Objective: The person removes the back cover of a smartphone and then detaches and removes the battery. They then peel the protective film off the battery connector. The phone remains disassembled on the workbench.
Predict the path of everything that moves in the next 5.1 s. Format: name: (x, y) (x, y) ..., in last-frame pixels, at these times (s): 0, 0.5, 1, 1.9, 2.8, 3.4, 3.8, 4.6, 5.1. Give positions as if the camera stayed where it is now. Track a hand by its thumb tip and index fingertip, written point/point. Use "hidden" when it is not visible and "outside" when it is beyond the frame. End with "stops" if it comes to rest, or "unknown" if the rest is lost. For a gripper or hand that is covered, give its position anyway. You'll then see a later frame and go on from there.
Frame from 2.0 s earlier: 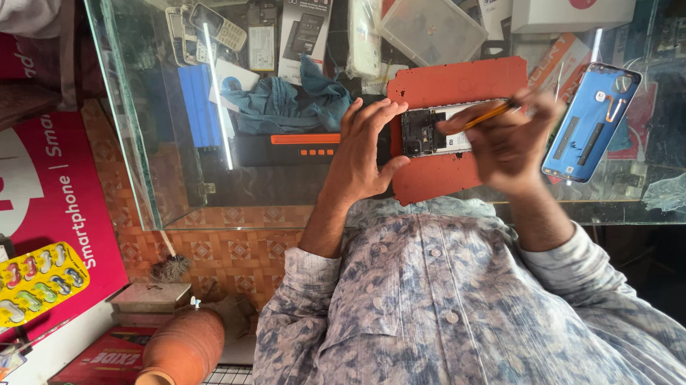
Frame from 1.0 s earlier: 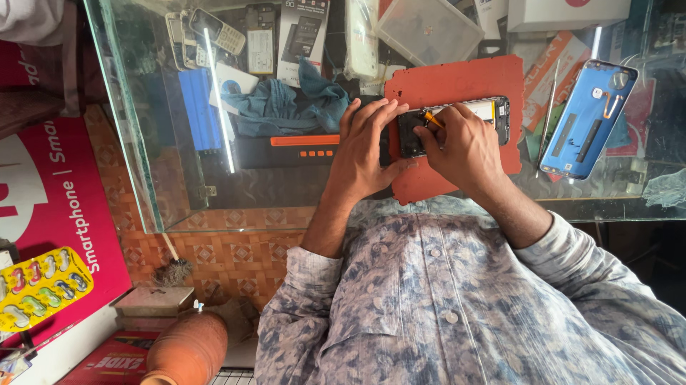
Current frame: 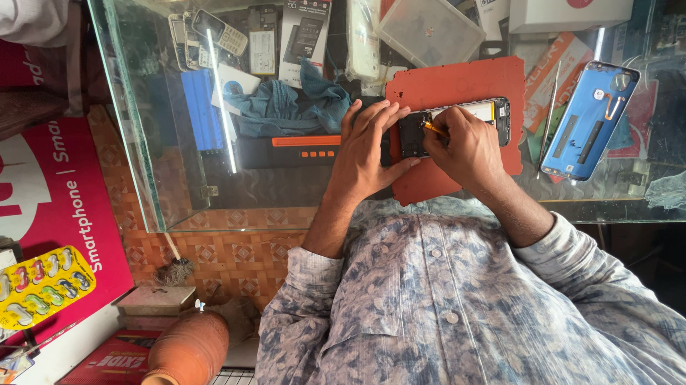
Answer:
opened smartphone body: (454, 128) (455, 128) (455, 128) (456, 129) (458, 125) (457, 126) (471, 120) (468, 119) (462, 115)
orange precision screwdriver: (436, 128) (437, 131) (439, 130) (441, 130) (448, 104) (430, 112) hidden hidden (431, 77)
black motherboard cover plate: (415, 135) (415, 135) (415, 135) (415, 135) (415, 135) (417, 130) (419, 139) (419, 132) (421, 117)
left hand: (420, 158)/(395, 103) (420, 158)/(399, 104) (424, 161)/(407, 110) (421, 160)/(405, 106) (418, 158)/(395, 134) (415, 159)/(394, 135) (421, 152)/(405, 130) (421, 151)/(403, 128) (420, 148)/(399, 126)
right hand: (432, 133)/(442, 128) (430, 136)/(442, 129) (434, 136)/(445, 127) (433, 136)/(445, 126) (443, 111)/(462, 92) (425, 117)/(444, 102) (425, 119)/(426, 106) (428, 109)/(437, 85) (428, 92)/(447, 60)

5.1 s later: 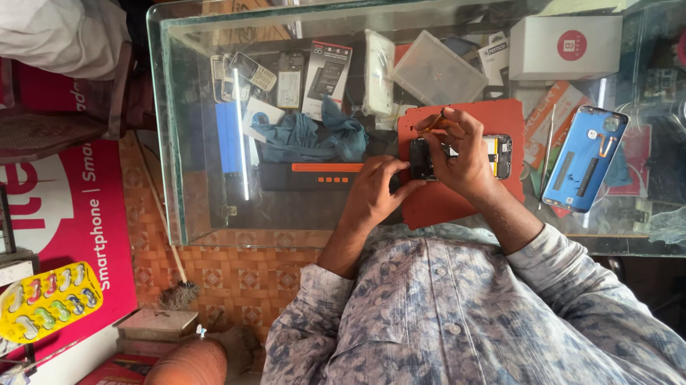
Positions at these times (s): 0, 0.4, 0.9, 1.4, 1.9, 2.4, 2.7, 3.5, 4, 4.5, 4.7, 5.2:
orange precision screwdriver: (433, 123) (420, 137) hidden hidden hidden (430, 127) (488, 115) outside outside outside (648, 134) (647, 138)
black motherboard cover plate: (423, 158) (419, 160) (417, 161) (418, 161) (420, 158) (429, 159) (429, 159) (487, 165) (590, 175) (574, 176) stops
white battery with yellow edges: (487, 155) (487, 155) (487, 155) (487, 155) (487, 155) (487, 155) (487, 155) (487, 155) (487, 155) (485, 161) (483, 165) (470, 164)
left hand: (422, 185)/(403, 164) (420, 186)/(401, 165) (420, 187)/(403, 165) (420, 186)/(402, 165) (422, 184)/(408, 168) (421, 183)/(414, 172) (422, 184)/(415, 174) (465, 172)/(463, 160) (577, 184)/(571, 169) (460, 181)/(441, 135) (441, 194)/(426, 138) (437, 192)/(415, 146)
right hand: (430, 135)/(447, 110) (422, 140)/(436, 122) (415, 147)/(421, 134) (414, 134)/(429, 113) (422, 141)/(433, 118) (450, 128)/(475, 98) (488, 124)/(523, 77) (633, 152)/(657, 142) (655, 159)/(674, 155) (643, 140)/(661, 137) (615, 152)/(622, 153) (647, 159)/(652, 151)

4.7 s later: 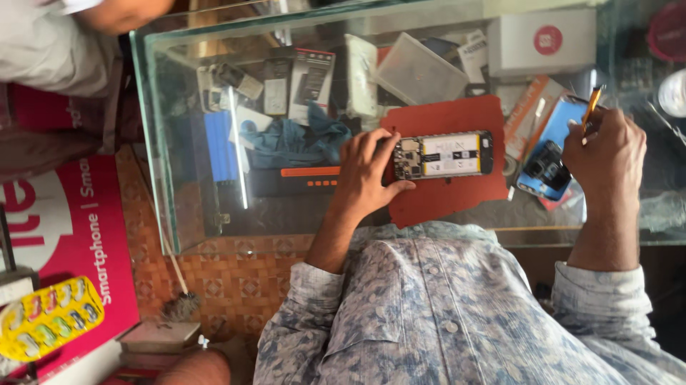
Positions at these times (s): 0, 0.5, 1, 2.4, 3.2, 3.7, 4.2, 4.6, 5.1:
opened smartphone body: (443, 155) (437, 154) (436, 148) (384, 174) (395, 180) (400, 178) (410, 180) (408, 183) (397, 172)
orange precision screwdriver: (591, 109) (614, 108) (602, 127) stops
white battery with yellow edges: (450, 155) (440, 155) (440, 149) (376, 193) (385, 203) (386, 204) (396, 202) (396, 204) (386, 197)
left hand: (415, 187)/(394, 133) (411, 186)/(384, 143) (401, 157)/(395, 140) (373, 190)/(373, 160) (344, 195)/(383, 163) (354, 205)/(390, 164) (406, 207)/(401, 175) (402, 206)/(402, 167) (342, 197)/(391, 166)
right hand: (582, 131)/(589, 131) (616, 134)/(621, 126) (527, 134)/(542, 108) (385, 164)/(381, 154) (396, 169)/(399, 157) (395, 174)/(391, 161) (410, 176)/(406, 164) (416, 188)/(419, 178) (402, 194)/(384, 158)

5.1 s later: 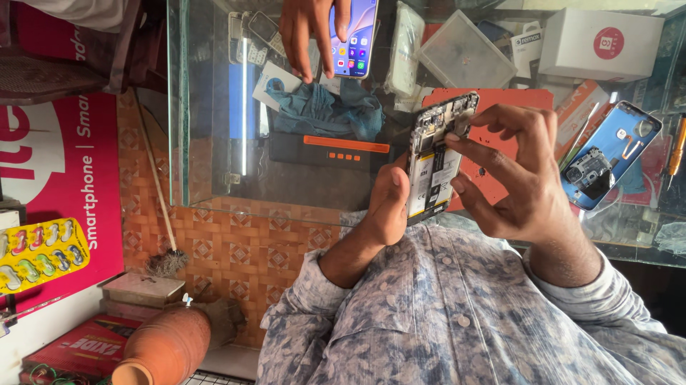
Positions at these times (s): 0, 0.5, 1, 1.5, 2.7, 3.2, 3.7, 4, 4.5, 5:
opened smartphone body: (438, 158) (433, 152) (435, 154) (430, 155) (417, 157) (356, 189) (282, 246) (239, 267) (221, 263) (248, 230)
white battery with yellow edges: (434, 180) (431, 174) (432, 175) (427, 176) (445, 165) (419, 133) (334, 164) (279, 202) (304, 215) (351, 206)
left hand: (394, 170)/(444, 150) (384, 158)/(437, 151) (382, 159)/(435, 148) (386, 159)/(432, 144) (378, 150)/(431, 143) (320, 189)/(363, 163) (249, 259)/(283, 217) (206, 282)/(240, 238) (186, 272)/(229, 233) (215, 235)/(260, 202)
right hand: (457, 179)/(454, 137) (441, 188)/(444, 146) (431, 191)/(441, 160) (423, 187)/(421, 144) (462, 159)/(477, 136) (425, 138)/(439, 93) (338, 163)/(323, 152) (274, 206)/(270, 195) (301, 169)/(296, 228) (370, 183)/(334, 197)

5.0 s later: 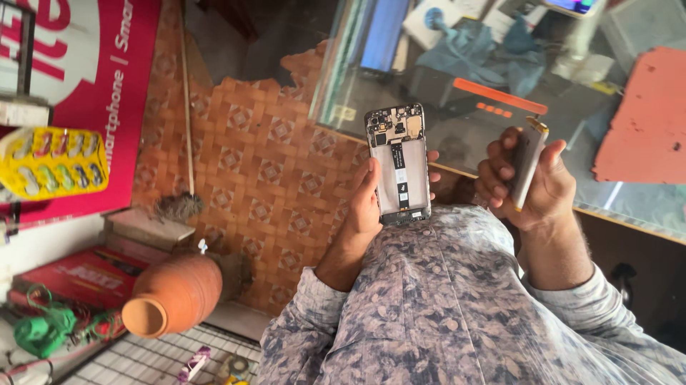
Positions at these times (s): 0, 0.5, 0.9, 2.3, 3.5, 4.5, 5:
opened smartphone body: (399, 165) (475, 151) (472, 161) (569, 115) outside outside outside
white battery with yellow edges: (528, 164) (553, 26) outside (678, 71) outside outside outside
left hand: (370, 159)/(413, 139) (448, 140)/(485, 126) (443, 156)/(477, 135) (547, 94)/(585, 96) outside outside outside
right hand: (567, 143)/(510, 151) outside outside (685, 54)/outside outside outside outside

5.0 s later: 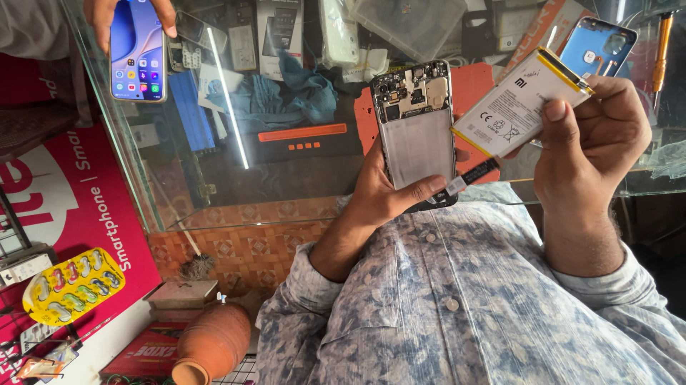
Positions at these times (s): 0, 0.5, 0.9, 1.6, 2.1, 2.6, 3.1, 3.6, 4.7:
opened smartphone body: (415, 136) (432, 139) (435, 148) (450, 155) (452, 154) (457, 153) (463, 154) (460, 154) (472, 166)
white battery with yellow edges: (521, 104) (443, 156) (433, 170) (444, 179) (444, 178) (441, 176) (443, 183) (438, 179) (445, 191)
left hand: (442, 183)/(433, 126) (434, 187)/(430, 119) (435, 165)/(436, 127) (436, 169)/(441, 134) (439, 172)/(440, 136) (453, 179)/(443, 139) (454, 187)/(443, 139) (449, 183)/(441, 144) (462, 200)/(448, 153)
right hand: (558, 112)/(573, 101) (463, 150)/(482, 121) (469, 153)/(486, 114) (473, 141)/(493, 116) (465, 147)/(488, 113) (465, 150)/(473, 118) (466, 158)/(475, 129) (462, 157)/(473, 138) (469, 171)/(494, 157)

